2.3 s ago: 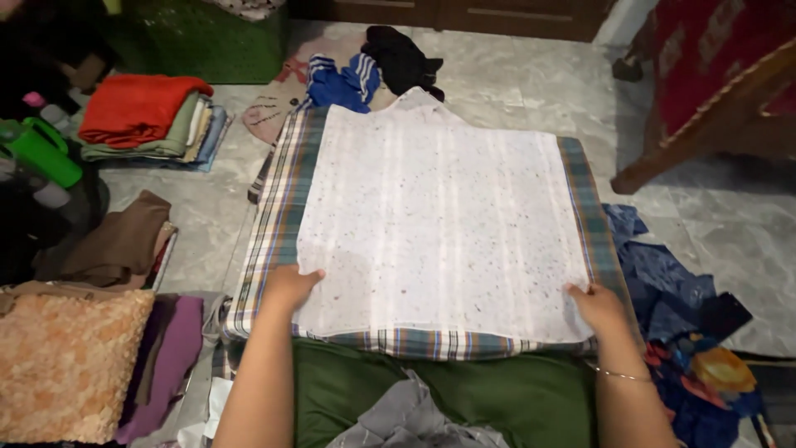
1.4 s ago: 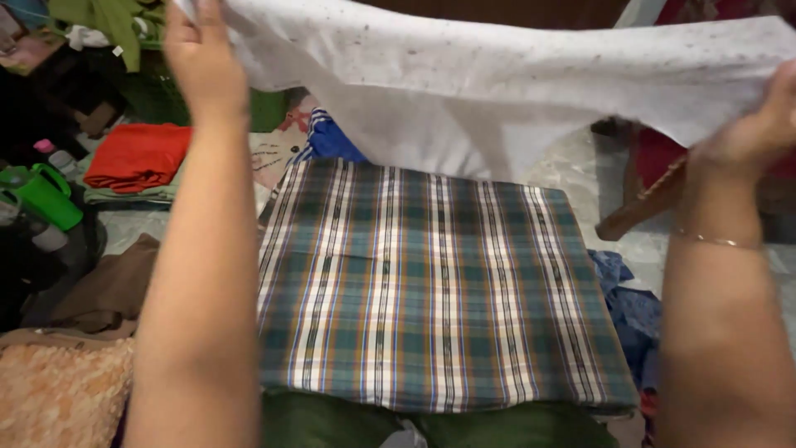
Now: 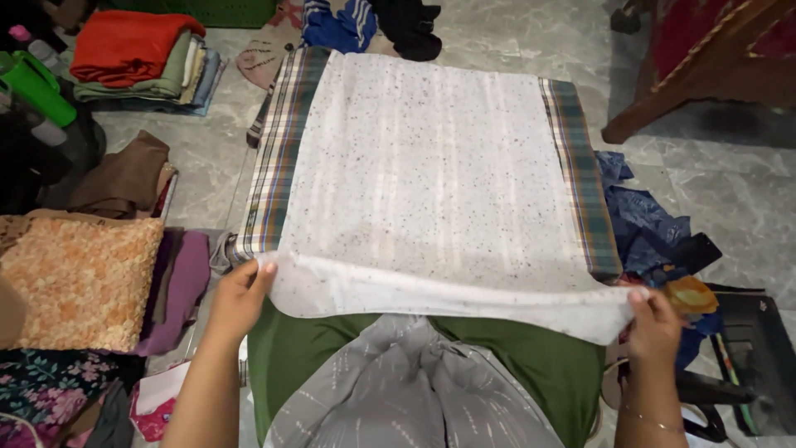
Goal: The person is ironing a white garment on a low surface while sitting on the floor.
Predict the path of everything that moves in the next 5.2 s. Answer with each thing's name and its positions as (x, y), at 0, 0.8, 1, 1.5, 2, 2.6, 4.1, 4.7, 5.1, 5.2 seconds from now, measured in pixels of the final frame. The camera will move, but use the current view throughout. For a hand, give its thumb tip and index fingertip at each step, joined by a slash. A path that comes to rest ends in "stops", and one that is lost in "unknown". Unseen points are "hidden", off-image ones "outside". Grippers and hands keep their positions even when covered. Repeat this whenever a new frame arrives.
white speckled garment: (435, 205) (434, 204) (431, 209) (451, 189) (442, 187) (423, 197) (416, 194) stops
black corded iron: (709, 398) hidden hidden hidden hidden hidden (704, 299) (557, 177) (550, 123) (546, 109)
left hand: (270, 265)/(277, 277) (295, 143)/(291, 146) (318, 105)/(306, 107) (342, 49)/(329, 58) (329, 48)/(320, 58) (302, 177)/(291, 194) (309, 190)/(289, 170) (375, 175)/(357, 149) (378, 165)/(358, 139) (377, 166)/(357, 138)
right hand: (632, 292)/(628, 291) (564, 170)/(571, 172) (548, 134)/(557, 132) (543, 77)/(553, 94) (548, 77)/(555, 83) (567, 189)/(576, 203) (724, 298)/(746, 299) (549, 155)/(574, 148) (545, 103)/(569, 92) (544, 91)/(566, 77)

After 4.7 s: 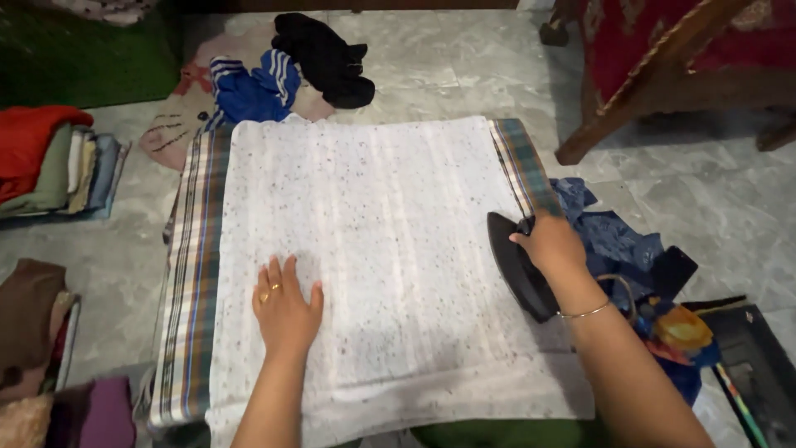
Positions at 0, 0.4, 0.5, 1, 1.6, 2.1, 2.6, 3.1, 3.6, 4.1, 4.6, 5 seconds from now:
black corded iron: (525, 264) (505, 193) (500, 176) (493, 154) (507, 260) (499, 279) (478, 194) (461, 150) (472, 228) (458, 298) (437, 206) (427, 152)
left hand: (317, 287)/(290, 260) (319, 271)/(290, 242) (319, 272)/(289, 241) (316, 271)/(286, 242) (310, 272)/(283, 251) (306, 276)/(281, 256) (323, 273)/(296, 244) (320, 275)/(293, 242) (323, 272)/(296, 245) (324, 271)/(297, 244) (324, 271)/(298, 240) (321, 271)/(292, 235)
right hand: (511, 238)/(536, 222) (495, 168)/(518, 150) (490, 151)/(511, 132) (482, 129)/(506, 123) (493, 229)/(517, 215) (488, 253)/(512, 235) (469, 163)/(495, 151) (448, 125)/(470, 111) (455, 206)/(478, 185) (444, 280)/(463, 255) (425, 179)/(450, 170) (413, 127)/(436, 112)

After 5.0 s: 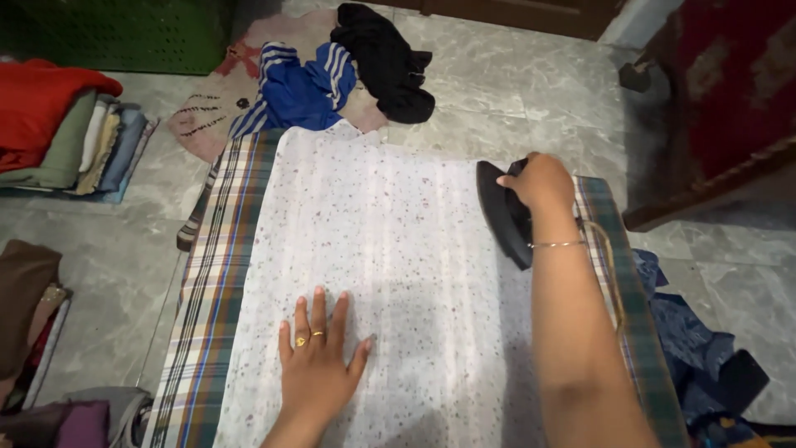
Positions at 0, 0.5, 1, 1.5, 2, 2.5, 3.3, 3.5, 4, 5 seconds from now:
black corded iron: (507, 212) (499, 260) (482, 399) (460, 339) (453, 224) (449, 226) (401, 424) (399, 386) (405, 251) (376, 364)
left hand: (367, 342)/(343, 296) (368, 344)/(342, 298) (373, 344)/(345, 300) (375, 348)/(347, 302) (376, 356)/(345, 302) (376, 356)/(344, 301) (313, 365)/(261, 300) (300, 369)/(240, 297) (298, 375)/(240, 294) (246, 328)/(183, 280)
right hand: (500, 182)/(528, 167) (488, 234)/(513, 211) (464, 385)/(489, 344) (448, 314)/(480, 289) (442, 199)/(472, 185) (429, 200)/(461, 179) (382, 412)/(411, 367) (376, 365)/(413, 328) (390, 220)/(424, 203) (352, 357)/(384, 327)

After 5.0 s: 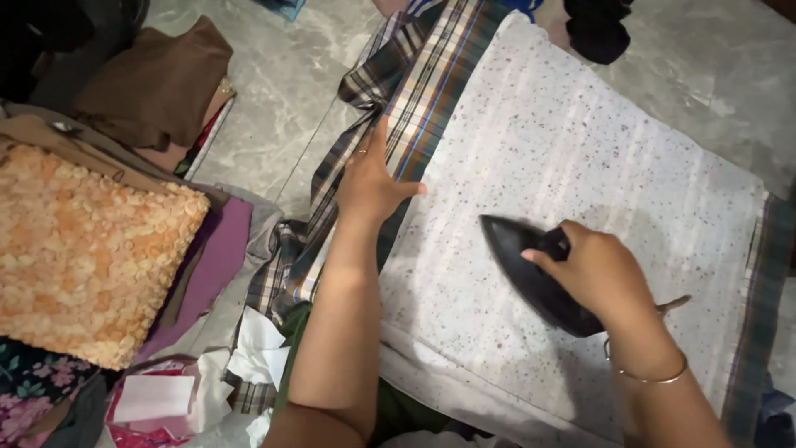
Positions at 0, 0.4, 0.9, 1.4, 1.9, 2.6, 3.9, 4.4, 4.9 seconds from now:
black corded iron: (542, 273) (474, 233) (555, 249) (497, 183) (572, 207) (512, 126) (539, 107) (605, 165) (541, 76)
left hand: (424, 189)/(381, 119) (403, 154)/(377, 115) (433, 169)/(423, 121) (436, 176)/(429, 129) (470, 193)/(447, 141) (470, 200)/(446, 141) stops
right hand: (527, 257)/(558, 244) (463, 222)/(494, 192) (541, 234)/(574, 211) (481, 166)/(518, 150) (557, 187)/(591, 185) (499, 109)/(523, 75) (531, 82)/(560, 47) (591, 147)/(624, 138) (533, 53)/(563, 32)

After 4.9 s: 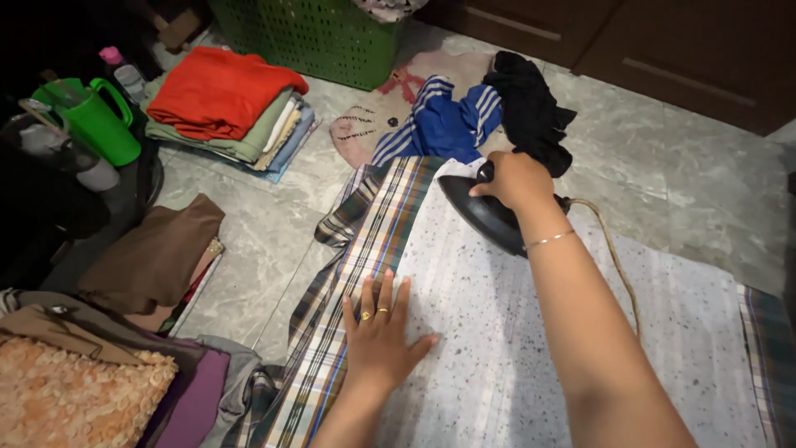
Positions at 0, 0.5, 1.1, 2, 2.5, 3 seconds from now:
black corded iron: (485, 212) (543, 272) (610, 298) outside outside outside
left hand: (437, 335)/(404, 279) (439, 336)/(406, 280) (437, 338)/(405, 280) (390, 345)/(356, 317) unknown
right hand: (472, 195)/(495, 176) (529, 246)/(554, 225) (599, 270)/(628, 254) outside outside outside

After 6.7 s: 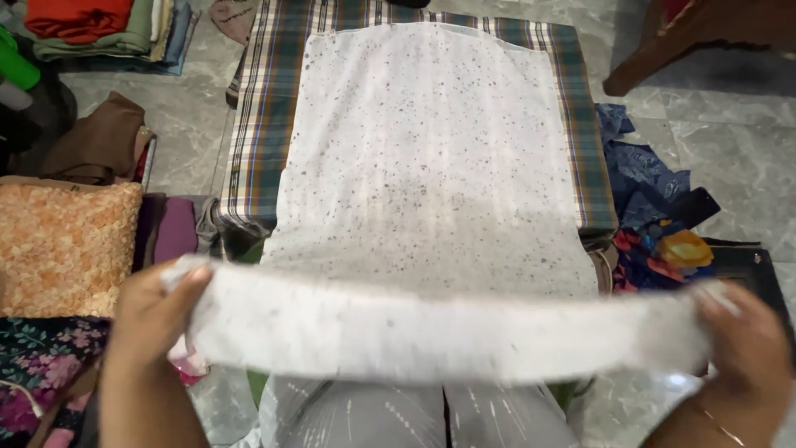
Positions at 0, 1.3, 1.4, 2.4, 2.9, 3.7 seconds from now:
white speckled garment: (429, 205) (382, 203) (381, 203) (420, 208) stops
black corded iron: hidden (676, 334) (686, 323) (566, 147) (560, 94) (544, 201)
right hand: (701, 303)/(701, 289) (686, 331)/(696, 334) (689, 321)/(701, 323) (566, 107)/(588, 110) (559, 54)/(584, 60) (541, 168)/(565, 163)

